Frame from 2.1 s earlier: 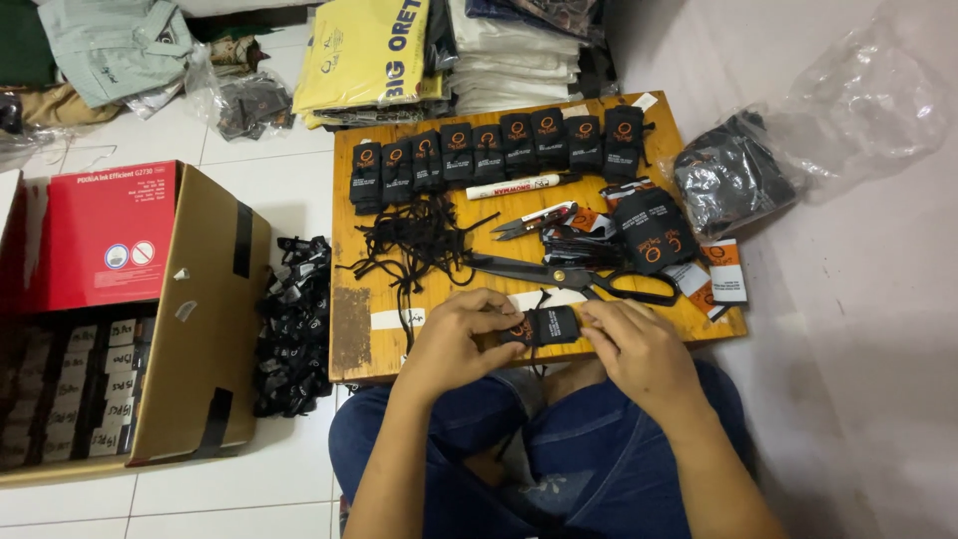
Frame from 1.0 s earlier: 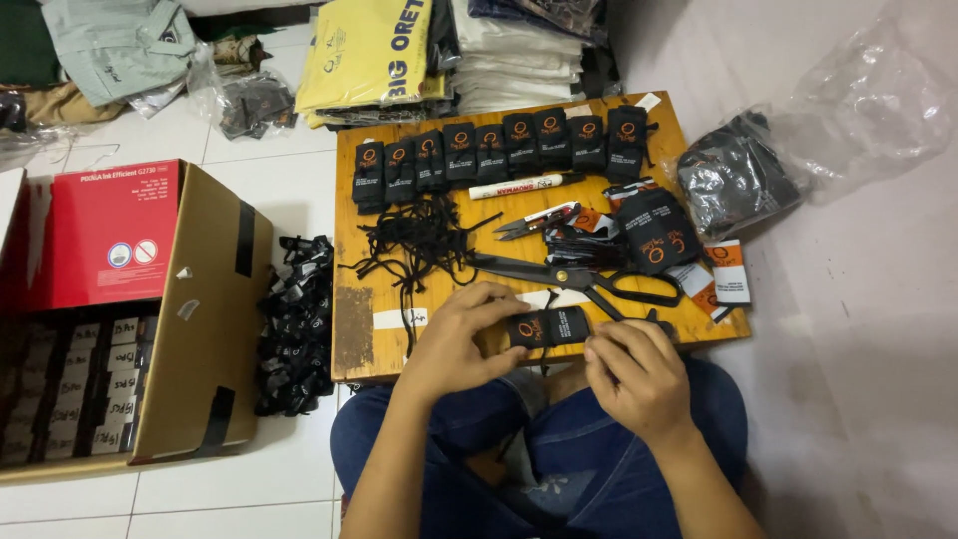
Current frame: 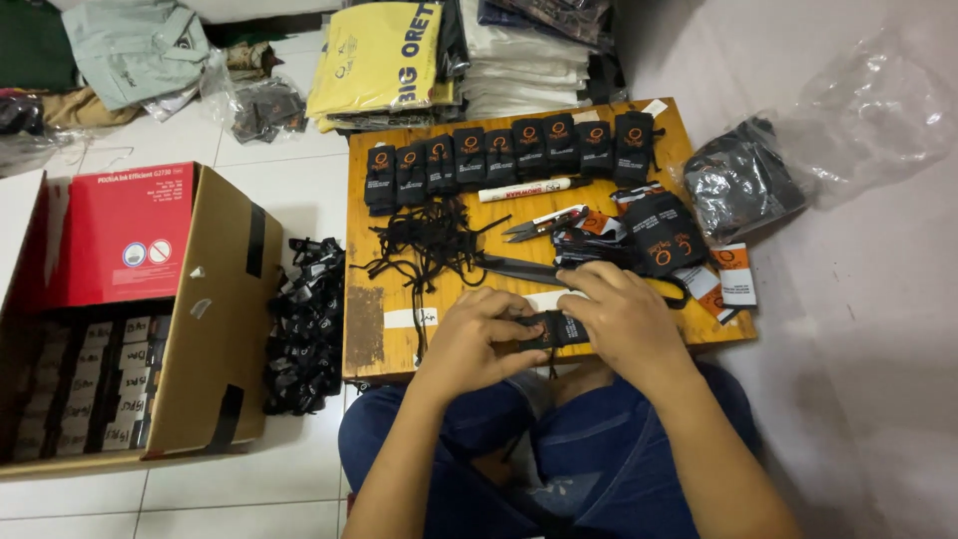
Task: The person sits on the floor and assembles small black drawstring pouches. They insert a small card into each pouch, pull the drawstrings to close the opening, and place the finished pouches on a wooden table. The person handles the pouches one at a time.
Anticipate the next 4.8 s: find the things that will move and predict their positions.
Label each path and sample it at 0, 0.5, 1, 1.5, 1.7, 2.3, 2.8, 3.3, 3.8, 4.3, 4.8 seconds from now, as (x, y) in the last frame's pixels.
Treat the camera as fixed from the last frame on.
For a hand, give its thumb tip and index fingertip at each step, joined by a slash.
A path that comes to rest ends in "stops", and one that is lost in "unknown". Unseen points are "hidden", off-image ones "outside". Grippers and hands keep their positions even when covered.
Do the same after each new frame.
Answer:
left hand: (544, 358)/(536, 336) (557, 370)/(540, 336) (551, 349)/(544, 339) (535, 346)/(531, 345) (533, 350)/(528, 351) (530, 350)/(529, 348) (534, 349)/(531, 346) (543, 317)/(548, 322) (542, 307)/(539, 293) (539, 326)/(544, 314) (534, 318)/(541, 303)
right hand: (572, 300)/(562, 305) (581, 317)/(563, 311) (577, 319)/(573, 323) (574, 322)/(562, 325) (578, 315)/(565, 321) (584, 311)/(561, 308) (579, 313)/(561, 327) (578, 322)/(571, 341) (580, 328)/(581, 348) (588, 337)/(586, 357) (588, 328)/(595, 362)

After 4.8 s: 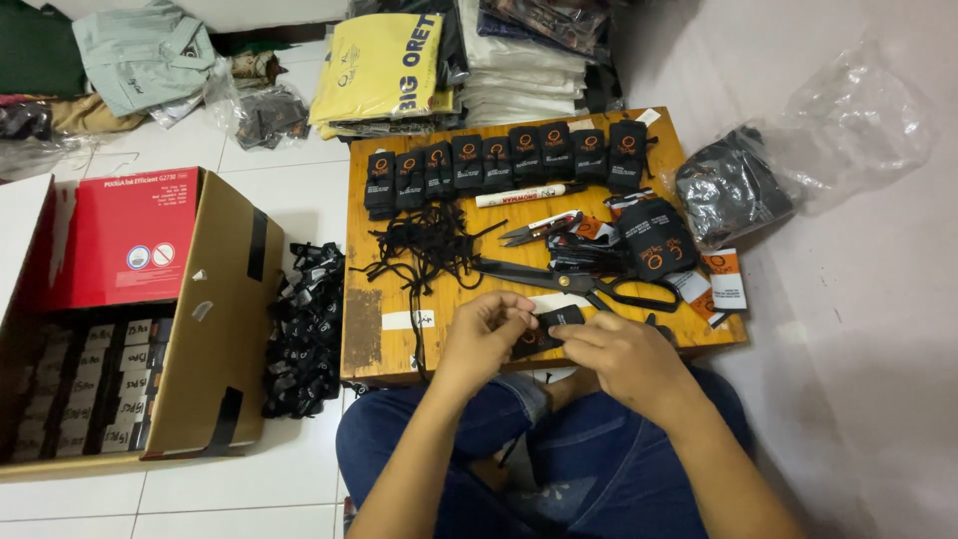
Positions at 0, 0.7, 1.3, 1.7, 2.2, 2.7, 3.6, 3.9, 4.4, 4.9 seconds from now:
left hand: (525, 321)/(532, 307) (530, 314)/(534, 315) (544, 342)/(546, 332) (532, 337)/(536, 331) (535, 336)/(531, 337) (531, 337)/(529, 333) (531, 337)/(531, 338) (522, 339)/(522, 340) (531, 347)/(522, 310) (528, 347)/(526, 341)
right hand: (576, 329)/(584, 363) (563, 344)/(569, 362) (550, 317)/(535, 323) (550, 337)/(537, 292) (550, 332)/(534, 317) (544, 334)/(547, 328) (551, 337)/(546, 333) (550, 334)/(552, 331) (552, 332)/(553, 330) (552, 326)/(558, 326)

